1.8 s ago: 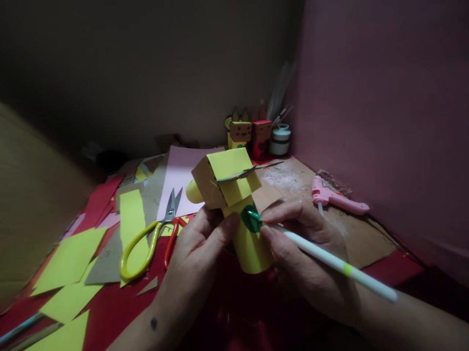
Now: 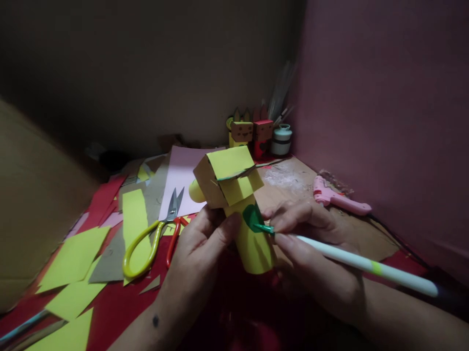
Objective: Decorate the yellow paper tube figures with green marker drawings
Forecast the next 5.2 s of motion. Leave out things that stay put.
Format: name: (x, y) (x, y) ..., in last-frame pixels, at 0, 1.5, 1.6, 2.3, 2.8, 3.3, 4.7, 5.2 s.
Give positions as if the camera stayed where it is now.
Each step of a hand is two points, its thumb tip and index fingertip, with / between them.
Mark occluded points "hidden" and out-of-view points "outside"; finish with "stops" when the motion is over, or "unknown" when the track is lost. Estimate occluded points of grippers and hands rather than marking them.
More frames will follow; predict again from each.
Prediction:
yellow paper tube figure with green heart: (241, 207) (208, 199) (214, 200) (224, 192) (220, 194) (221, 197) (227, 200) (229, 201)
white marker with green tip: (347, 258) (285, 229) (285, 230) (274, 231) (279, 242) (305, 244) (317, 262) (314, 262)
left hand: (241, 211)/(242, 201) (203, 199)/(217, 188) (208, 199)/(220, 190) (231, 201)/(231, 186) (226, 208)/(229, 192) (229, 204)/(232, 194) (239, 219)/(235, 197) (240, 219)/(235, 198)
right hand: (272, 232)/(280, 240) (251, 229)/(249, 202) (248, 236)/(248, 201) (244, 237)/(246, 202) (242, 255)/(247, 207) (267, 234)/(251, 217) (260, 245)/(261, 242) (262, 244)/(260, 242)

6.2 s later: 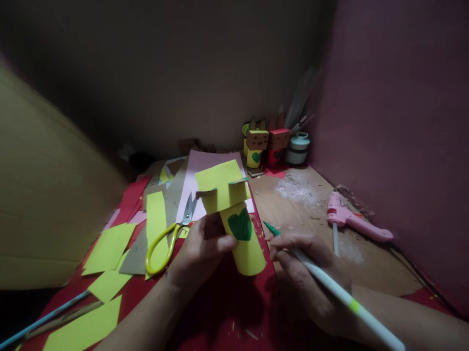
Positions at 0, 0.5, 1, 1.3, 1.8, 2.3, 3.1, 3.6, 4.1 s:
yellow paper tube figure with green heart: (234, 214) (234, 216) (237, 217) (237, 218) (237, 218) (237, 218) (237, 219) (242, 222) (245, 222)
white marker with green tip: (333, 287) (314, 300) (314, 301) (314, 302) (319, 300) (323, 300) (317, 291) (316, 294) (316, 297)
left hand: (242, 236)/(246, 210) (239, 236)/(244, 216) (242, 238)/(246, 213) (244, 236)/(247, 212) (245, 235)/(246, 213) (245, 235)/(247, 215) (247, 241)/(250, 214) (250, 245)/(247, 220) (256, 246)/(251, 227)
right hand: (277, 253)/(274, 252) (270, 288)/(261, 284) (271, 283)/(262, 282) (269, 283)/(260, 287) (271, 279)/(262, 282) (276, 286)/(269, 285) (273, 266)/(266, 259) (270, 269)/(268, 257) (266, 261)/(265, 252)

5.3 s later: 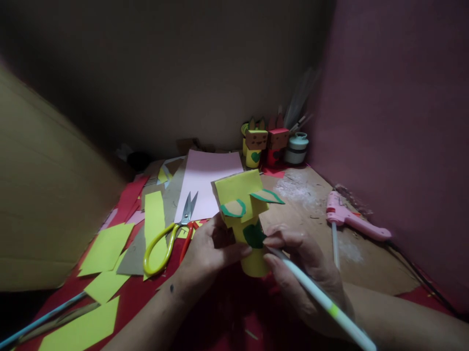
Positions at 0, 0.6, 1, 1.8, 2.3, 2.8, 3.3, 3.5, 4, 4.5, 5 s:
right hand: (267, 256)/(265, 246) (265, 259)/(263, 247) (264, 259)/(262, 249) (262, 259)/(258, 251) (264, 263)/(259, 254) (265, 262)/(260, 259) (267, 261)/(262, 253) (266, 263)/(261, 252) (267, 261)/(262, 253) (267, 262)/(262, 254) (275, 266)/(270, 259)

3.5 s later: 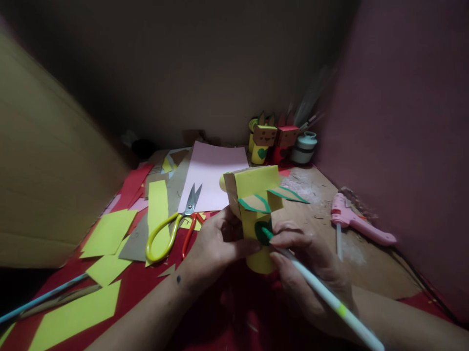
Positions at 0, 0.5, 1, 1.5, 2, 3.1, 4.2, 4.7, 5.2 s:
yellow paper tube figure with green heart: (256, 217) (257, 217) (257, 217) (251, 214) (250, 215) (236, 202) (241, 197) (240, 196) (240, 208)
white marker with green tip: (322, 291) (324, 291) (324, 291) (331, 294) (332, 295) (299, 265) (298, 263) (293, 260) (291, 256)
left hand: (264, 253)/(258, 221) (263, 251)/(258, 219) (264, 251)/(258, 219) (261, 239)/(256, 211) (259, 241)/(256, 216) (238, 223)/(247, 202) (260, 231)/(251, 199) (260, 231)/(250, 197) (254, 236)/(256, 212)
right hand: (272, 258)/(270, 247) (273, 257)/(271, 248) (274, 258)/(271, 249) (283, 262)/(280, 255) (282, 263)/(282, 253) (254, 262)/(270, 224) (267, 247)/(271, 228) (266, 242)/(270, 229) (263, 243)/(267, 224)

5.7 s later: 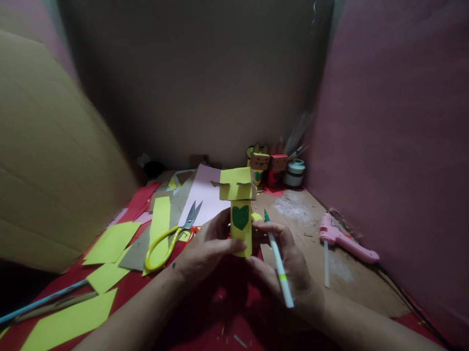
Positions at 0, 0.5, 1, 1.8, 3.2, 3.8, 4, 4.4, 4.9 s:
yellow paper tube figure with green heart: (240, 211) (248, 207) (247, 207) (245, 208) (246, 208) (250, 207) stops
white marker with green tip: (278, 259) (283, 252) (283, 253) (276, 265) (313, 239) (314, 234) (314, 210) (313, 213) (310, 218)
left hand: (251, 243)/(252, 214) (259, 250)/(254, 207) (265, 243)/(247, 204) (254, 243)/(233, 206) (239, 249)/(255, 239) (240, 250)/(259, 242) (240, 248)/(259, 241) (243, 249)/(258, 240) (244, 245)/(257, 240)
right hand: (252, 256)/(258, 229) (261, 244)/(264, 224) (262, 242)/(266, 224) (266, 245)/(257, 237) (276, 226)/(267, 218) (271, 219)/(275, 215) (272, 209)/(274, 207) (277, 211)/(277, 218) (275, 216)/(271, 221)

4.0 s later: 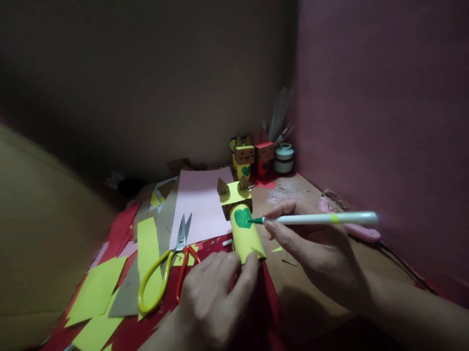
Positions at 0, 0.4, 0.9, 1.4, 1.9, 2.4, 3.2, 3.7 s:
white marker with green tip: (314, 219) (313, 219) (309, 224) (309, 228) (309, 228) (307, 229) (302, 234) (303, 235)
right hand: (266, 225)/(268, 222) (272, 222)/(273, 231) (270, 226)/(268, 235) (267, 230)/(264, 238) (266, 232)/(265, 241) (265, 231)/(264, 240) (261, 235)/(256, 242) (262, 239)/(259, 246)

